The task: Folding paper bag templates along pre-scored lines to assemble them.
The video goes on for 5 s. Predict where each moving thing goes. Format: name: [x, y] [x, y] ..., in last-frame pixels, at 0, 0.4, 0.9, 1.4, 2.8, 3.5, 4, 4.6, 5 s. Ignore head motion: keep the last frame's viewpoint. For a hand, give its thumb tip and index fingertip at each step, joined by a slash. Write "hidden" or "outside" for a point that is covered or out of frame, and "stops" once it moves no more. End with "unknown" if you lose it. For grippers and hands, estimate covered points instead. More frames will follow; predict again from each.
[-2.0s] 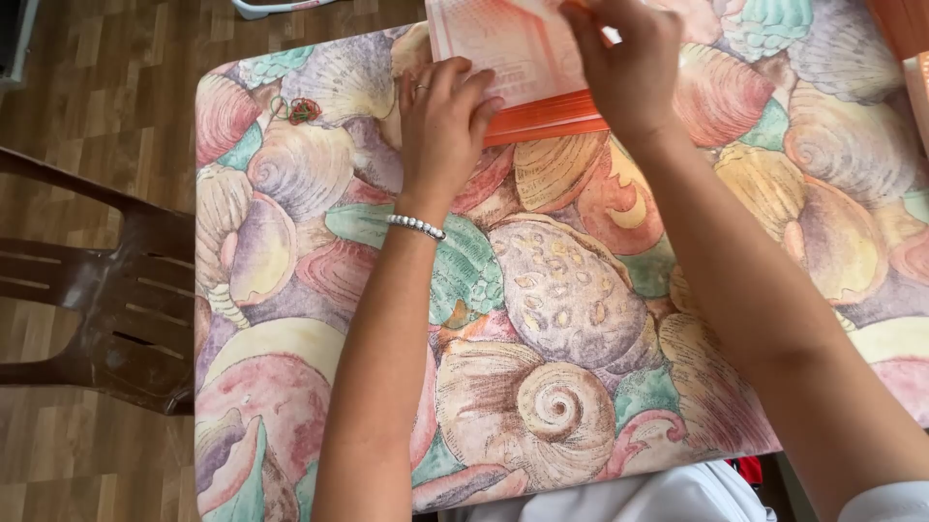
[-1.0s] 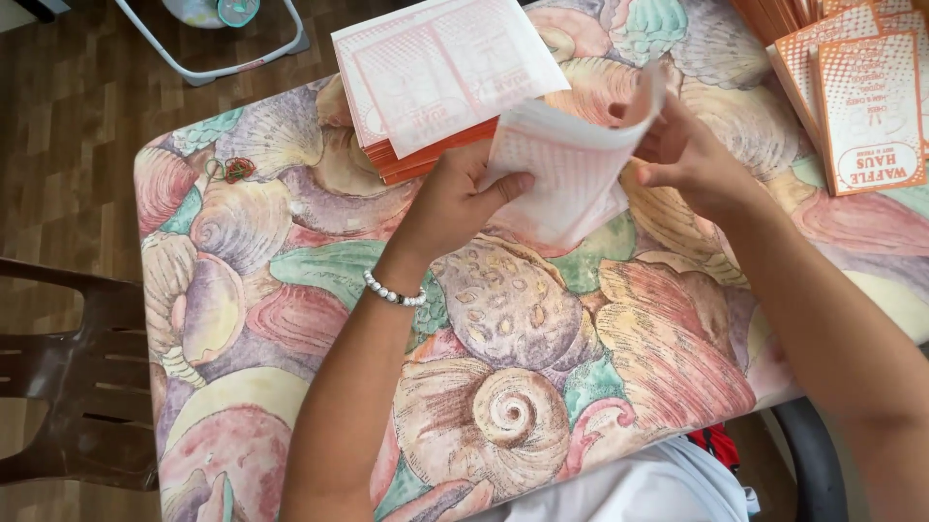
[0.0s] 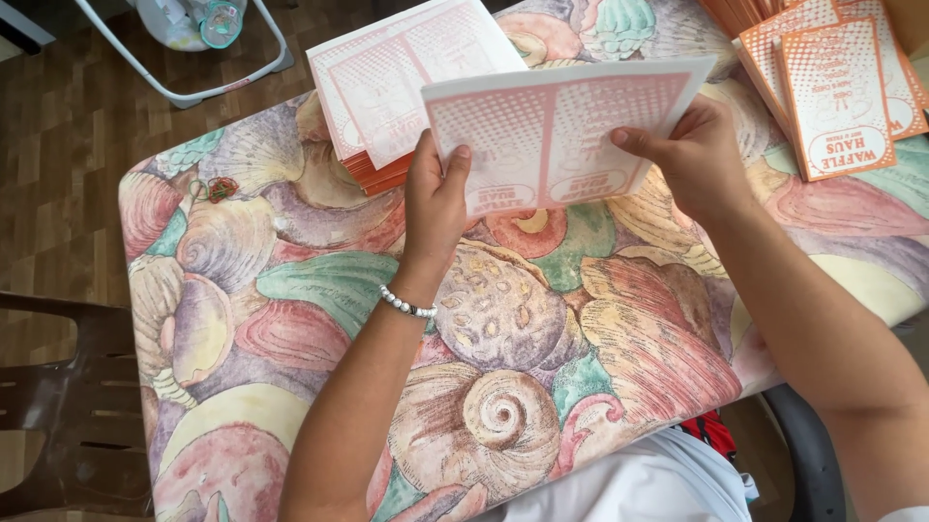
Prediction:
bunch of printed paper bag templates: [555, 138] [546, 138] [548, 138] [551, 136] [551, 137] [577, 278] [587, 310] [584, 305] [581, 300]
left hand: [464, 147]/[469, 144] [456, 150]/[449, 171] [453, 155]/[443, 124] [452, 158]/[464, 169] [467, 170]/[479, 159] [503, 308]/[505, 279] [491, 256]/[499, 244] [491, 252]/[496, 254] [484, 248]/[488, 255]
right hand: [616, 140]/[619, 105] [607, 148]/[619, 112] [596, 154]/[612, 119] [603, 145]/[613, 117] [614, 111]/[688, 11] [564, 188]/[569, 193] [547, 243]/[542, 243] [558, 231]/[557, 237] [563, 244]/[552, 238]

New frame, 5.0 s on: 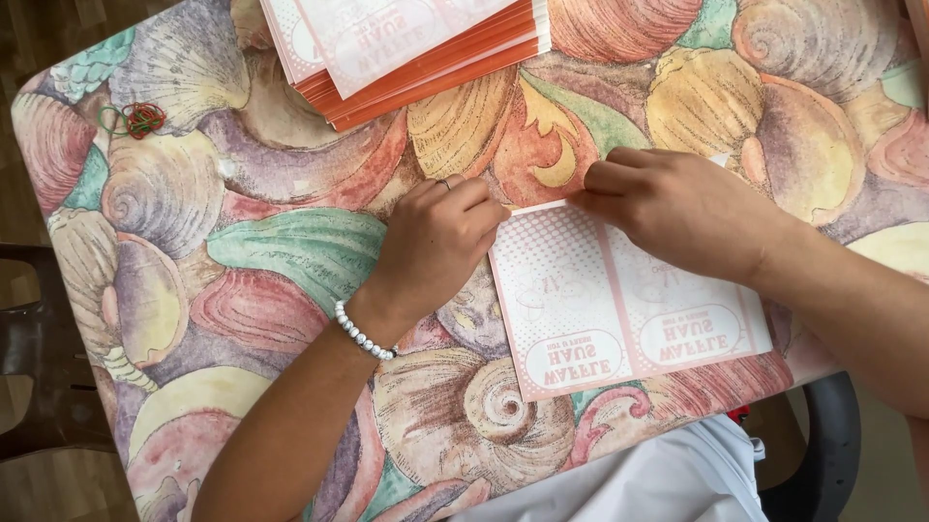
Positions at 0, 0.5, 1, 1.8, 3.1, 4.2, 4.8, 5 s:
bunch of printed paper bag templates: [617, 287] [617, 288] [617, 289] [575, 116] [545, 106] [556, 96] [552, 89] [551, 88]
left hand: [493, 213]/[498, 224] [517, 224]/[510, 227] [513, 223]/[515, 219] [450, 150]/[458, 120] [409, 150]/[409, 187] [427, 156]/[417, 110] [434, 152]/[419, 101] [430, 152]/[421, 109]
right hand: [598, 210]/[583, 201] [603, 230]/[570, 208] [601, 225]/[566, 200] unknown

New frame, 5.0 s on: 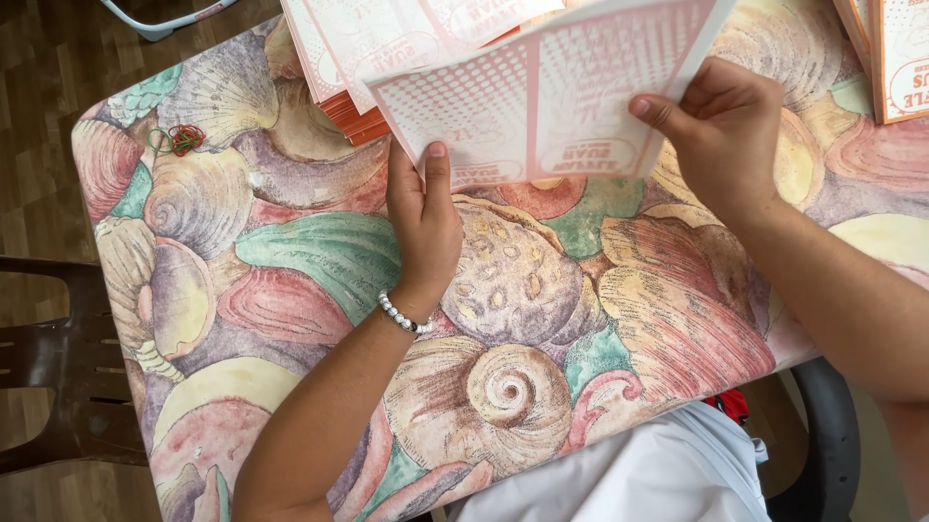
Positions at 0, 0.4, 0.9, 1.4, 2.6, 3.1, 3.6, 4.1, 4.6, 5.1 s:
bunch of printed paper bag templates: [537, 94] [524, 96] [490, 114] [532, 126] [560, 115] [556, 121] [581, 107] [585, 110] [616, 129] [603, 181]
thin white paper sheet: [399, 29] [399, 29] [399, 29] [399, 29] [399, 29] [399, 29] [399, 29] [161, 408] [188, 300] outside
left hand: [435, 148]/[428, 114] [413, 142]/[429, 151] [385, 143]/[404, 119] [424, 136]/[430, 121] [438, 159]/[438, 147] [437, 162]/[440, 147] [267, 159]/[199, 149] [205, 295]/[151, 299] [172, 180]/[170, 216] outside
right hand: [631, 105]/[643, 85] [662, 92]/[687, 139] unknown

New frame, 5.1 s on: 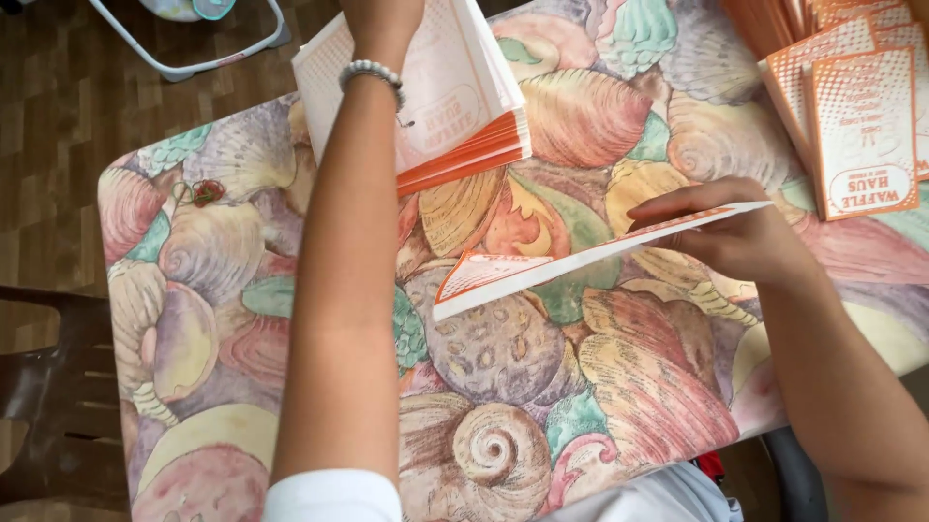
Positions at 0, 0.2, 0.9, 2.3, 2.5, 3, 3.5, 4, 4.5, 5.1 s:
bunch of printed paper bag templates: [581, 261] [569, 272] [548, 283] [546, 245] [560, 196] [569, 178] [576, 174] [545, 195] [554, 334] [546, 329]
thin white paper sheet: [414, 87] [415, 95] [414, 88] [414, 87] [403, 104] stops
left hand: outside/[363, 18] outside/[397, 1] [483, 157]/[453, 105] [470, 130]/[454, 100] [397, 147]/[461, 113] [470, 204]/[473, 177] [471, 198]/[482, 186] [473, 205]/[489, 213] [428, 289]/[424, 258] [447, 280]/[454, 275]
right hand: [653, 245]/[636, 219] [649, 243]/[633, 218] [629, 249]/[618, 228] [605, 244]/[598, 221] [628, 215]/[631, 192] [632, 202]/[639, 177] [630, 192]/[646, 167] [520, 136]/[529, 100] [494, 256]/[489, 251] [493, 262]/[493, 258]

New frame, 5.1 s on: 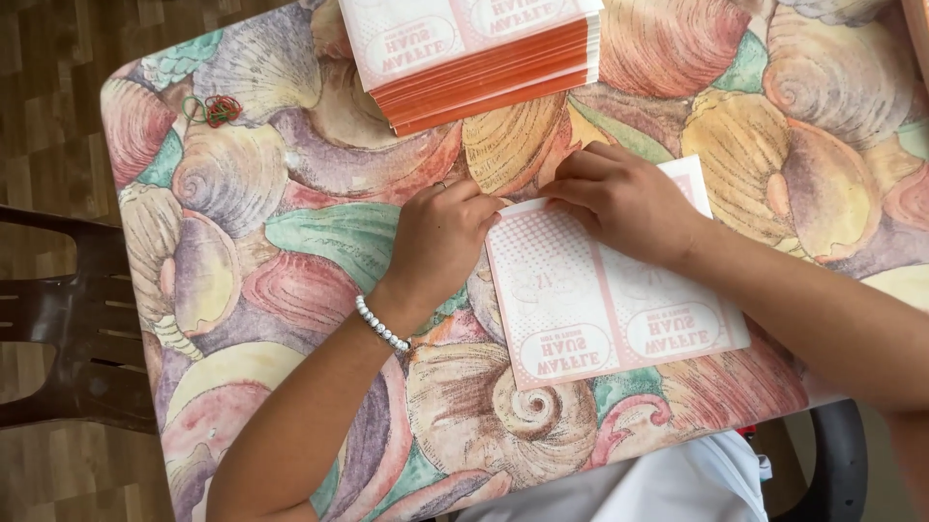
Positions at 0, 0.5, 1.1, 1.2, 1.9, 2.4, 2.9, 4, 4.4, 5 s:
left hand: [495, 219]/[502, 213] [500, 218]/[501, 222] [499, 223]/[486, 249] [499, 225]/[485, 252] [493, 228]/[491, 208] [521, 257]/[534, 213] [518, 249]/[549, 213] [541, 247]/[592, 198] [554, 232]/[606, 191] [554, 236]/[586, 200]
right hand: [551, 199]/[550, 196] [581, 210]/[590, 217] [591, 226]/[556, 208] [583, 227]/[558, 207] [582, 231]/[547, 208] [584, 213]/[593, 217] [601, 214]/[598, 214] [679, 199]/[658, 186] [685, 200]/[676, 187] [626, 216]/[616, 209]

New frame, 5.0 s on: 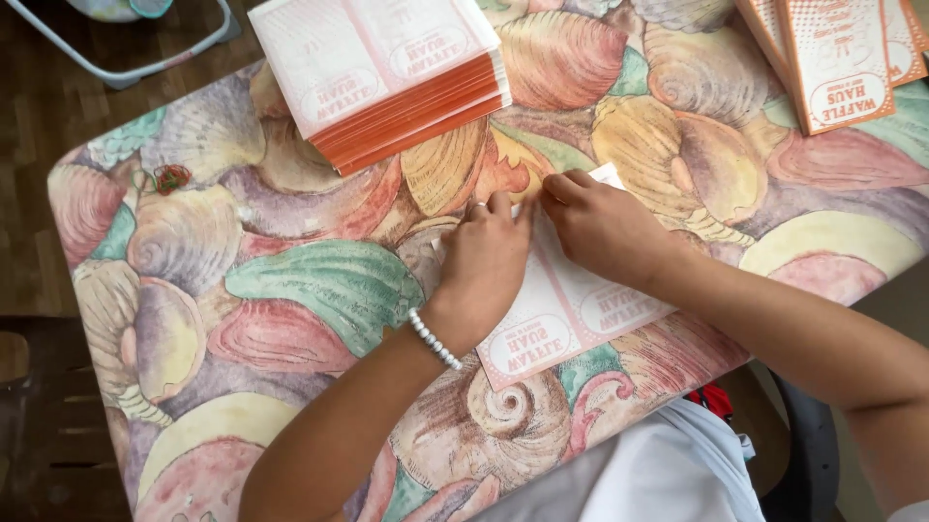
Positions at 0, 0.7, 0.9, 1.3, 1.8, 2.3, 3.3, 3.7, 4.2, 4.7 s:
bunch of printed paper bag templates: [556, 281] [559, 275] [557, 277] [559, 281] [556, 280] [555, 279] [606, 202] [587, 145] [571, 173] [587, 274]
left hand: [500, 239]/[523, 203] [466, 261]/[470, 228] [471, 261]/[468, 230] [473, 265]/[477, 226] [472, 260]/[481, 220] [483, 239]/[475, 222] [554, 181]/[531, 183] [510, 167]/[517, 173] [511, 172]/[515, 184] [443, 211]/[453, 193]
right hand: [561, 211]/[552, 207] [556, 211]/[551, 214] [616, 185]/[615, 190] [528, 222]/[528, 228] [539, 219]/[534, 222] [601, 189]/[605, 194] [676, 116]/[667, 14] [634, 78]/[626, 46] [471, 66]/[478, 54] [482, 176]/[476, 170]

